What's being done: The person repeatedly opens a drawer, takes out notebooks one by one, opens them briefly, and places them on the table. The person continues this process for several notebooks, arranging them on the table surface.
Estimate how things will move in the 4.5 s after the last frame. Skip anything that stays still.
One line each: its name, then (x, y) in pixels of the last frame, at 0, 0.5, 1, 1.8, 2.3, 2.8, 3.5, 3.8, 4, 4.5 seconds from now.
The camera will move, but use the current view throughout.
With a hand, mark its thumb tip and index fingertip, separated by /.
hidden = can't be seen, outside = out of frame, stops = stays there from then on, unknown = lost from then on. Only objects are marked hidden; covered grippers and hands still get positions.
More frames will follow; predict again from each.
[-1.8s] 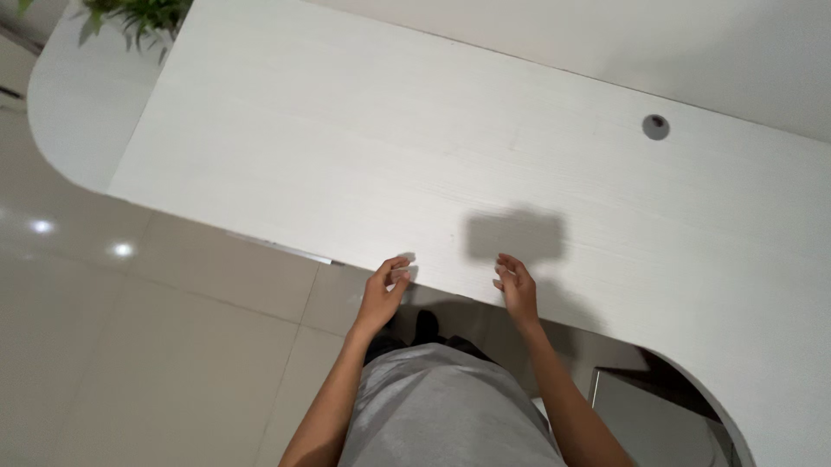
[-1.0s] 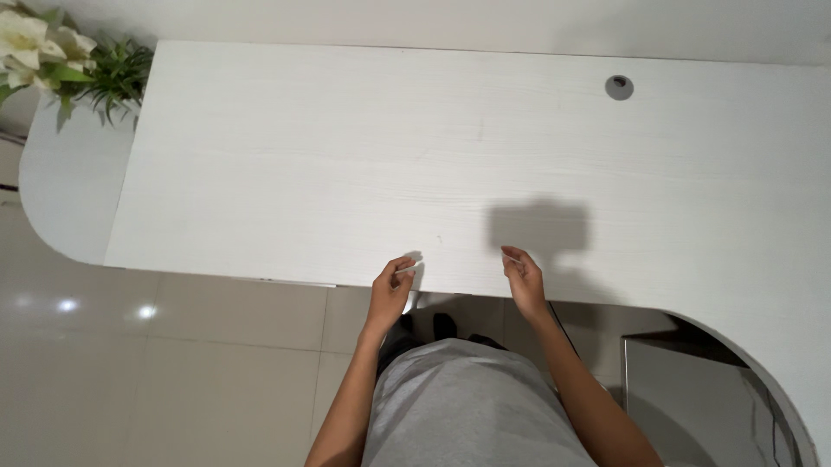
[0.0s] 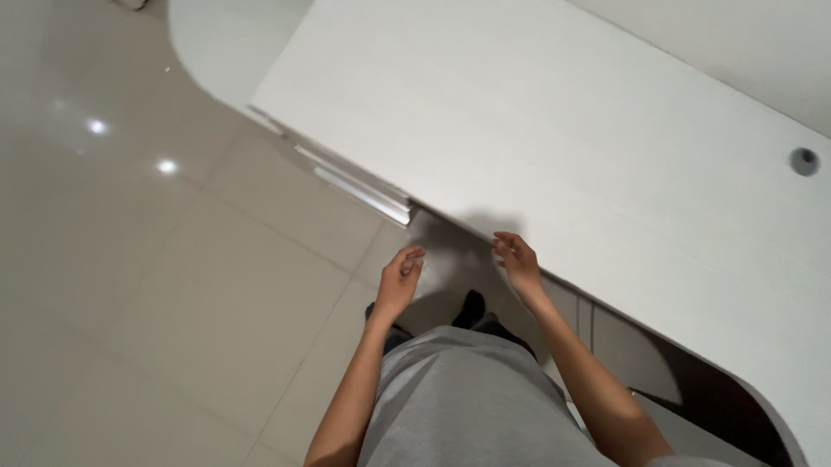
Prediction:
white desk drawer: (340, 162) (340, 162) (340, 162) (329, 204) (320, 194) (314, 175) (308, 167) stops
green-bordered spiral notebook: hidden hidden hidden (272, 166) (272, 166) (272, 166) (275, 183) (278, 170) (300, 173) (380, 258)
left hand: (420, 261)/(421, 248) (265, 267)/(268, 255) (228, 255)/(229, 240) (250, 213)/(259, 190) (251, 224)/(255, 212) (253, 225)/(247, 221) (253, 231)/(245, 224) (257, 218)/(255, 213) (261, 191)/(271, 194) (365, 248)/(367, 250)
right hand: (500, 242)/(496, 235) (358, 222)/(361, 211) (381, 196)/(357, 186) (349, 217)/(340, 216) (328, 239)/(328, 241) (304, 203)/(317, 183) (309, 197)/(318, 185) (306, 198)/(309, 193) (328, 212)/(329, 208) (377, 293)/(398, 285)

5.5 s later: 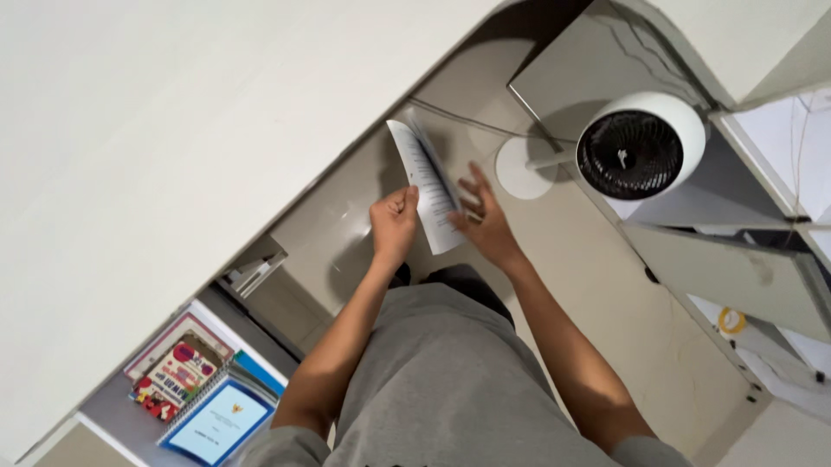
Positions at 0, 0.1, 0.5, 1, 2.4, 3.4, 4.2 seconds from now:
green-bordered spiral notebook: (427, 184) (430, 151) (456, 22) outside outside outside hidden
left hand: (414, 188)/(407, 212) (419, 164)/(422, 178) (429, 74)/(438, 82) outside outside outside (369, 266)/(364, 270)
right hand: (451, 217)/(475, 169) (441, 199)/(457, 150) (467, 80)/(464, 50) outside outside outside (305, 190)/(298, 193)

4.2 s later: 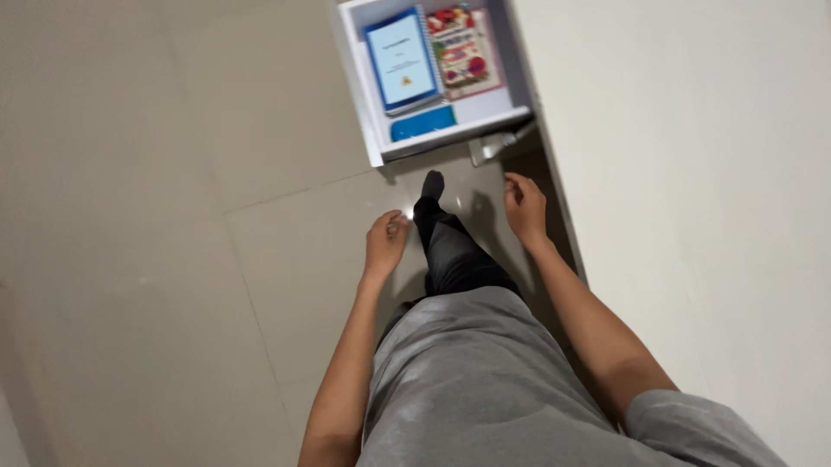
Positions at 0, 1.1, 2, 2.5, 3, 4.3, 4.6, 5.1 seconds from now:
blue spiral notebook with pale label: (403, 61) (356, 76) (455, 180) (577, 263) (684, 298) (464, 98) (439, 84) (450, 99)
plain dark blue spiral notebook: hidden hidden (470, 94) (470, 94) (470, 94) (470, 94) (490, 70) (485, 97)
left hand: (404, 222)/(399, 212) (356, 152)/(356, 149) (399, 196)/(417, 185) (549, 249)/(542, 256) (657, 252)/(636, 270) (421, 101)/(420, 102) (397, 87)/(401, 91) (410, 103)/(413, 111)
right hand: (509, 185)/(507, 176) (392, 119)/(406, 112) (480, 194)/(469, 195) (560, 288)/(557, 277) (642, 315)/(623, 299) (502, 119)/(509, 101) (507, 114)/(523, 88) (504, 128)/(511, 119)

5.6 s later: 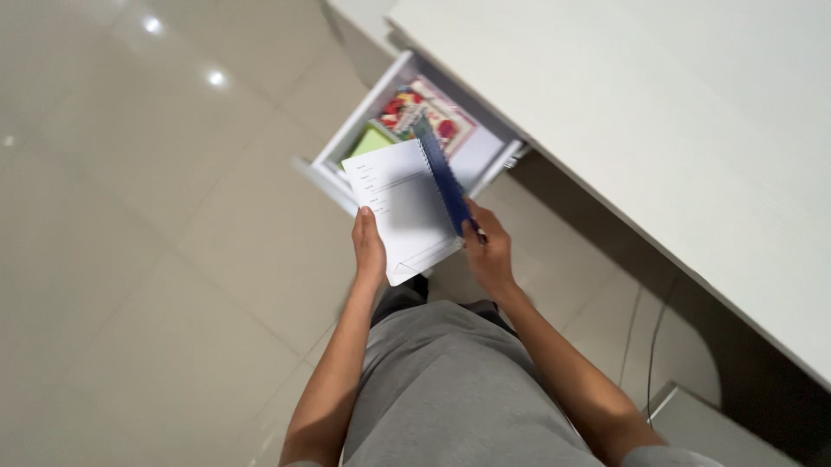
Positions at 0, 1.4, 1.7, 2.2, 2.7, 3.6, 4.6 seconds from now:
blue spiral notebook with pale label: (401, 209) (772, 326) (801, 326) outside outside outside outside
plain dark blue spiral notebook: (444, 179) (745, 370) (769, 341) outside outside outside outside
left hand: (364, 208)/(375, 198) (759, 313)/(788, 339) (780, 274)/(765, 292) outside outside outside (788, 288)/(793, 267)
right hand: (465, 224)/(465, 198) (803, 373)/(786, 346) (816, 371)/(818, 361) (801, 335)/(827, 354) outside outside outside

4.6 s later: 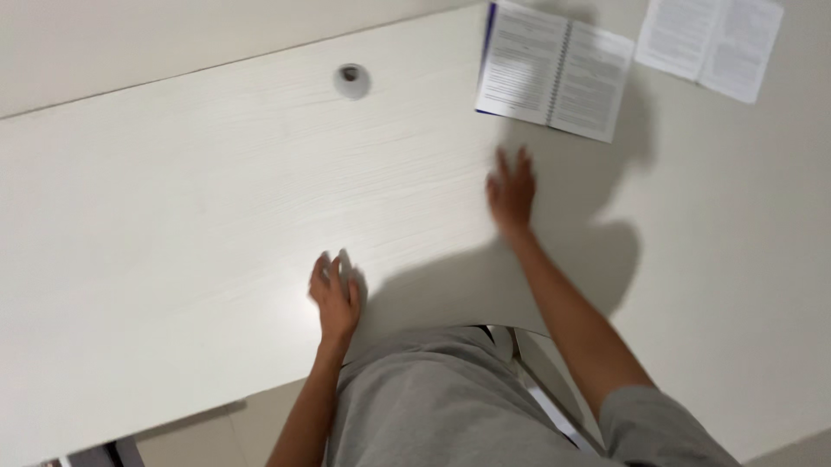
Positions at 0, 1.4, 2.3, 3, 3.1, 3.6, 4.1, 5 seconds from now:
lime green spiral notebook: outside outside outside outside outside outside outside (53, 369)
left hand: (350, 277)/(338, 257) outside outside outside outside outside (174, 418)/(187, 405) (97, 312)/(128, 323)
right hand: (490, 176)/(501, 148) outside outside outside outside outside/(201, 451) (220, 391)/(222, 377) (209, 281)/(205, 280)

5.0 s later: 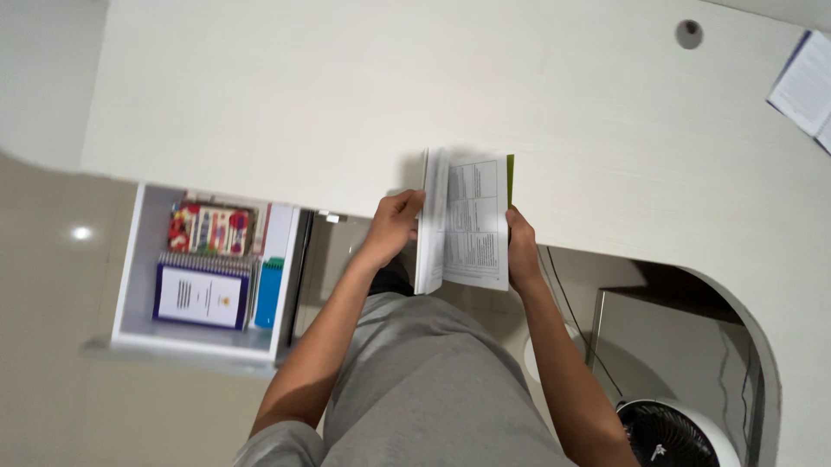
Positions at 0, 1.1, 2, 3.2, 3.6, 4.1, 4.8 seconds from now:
lime green spiral notebook: (464, 221) (541, 166) (748, 255) outside outside outside hidden
left hand: (423, 192)/(429, 214) (457, 182)/(457, 159) (585, 218)/(590, 209) (572, 208)/(573, 201) (542, 223)/(542, 214) (476, 275)/(473, 267) (313, 384)/(308, 379)
right hand: (511, 212)/(487, 210) (574, 221)/(579, 224) (704, 290)/(709, 302) (812, 221)/(810, 228) (643, 204)/(651, 194) (561, 225)/(561, 208) (306, 310)/(299, 303)

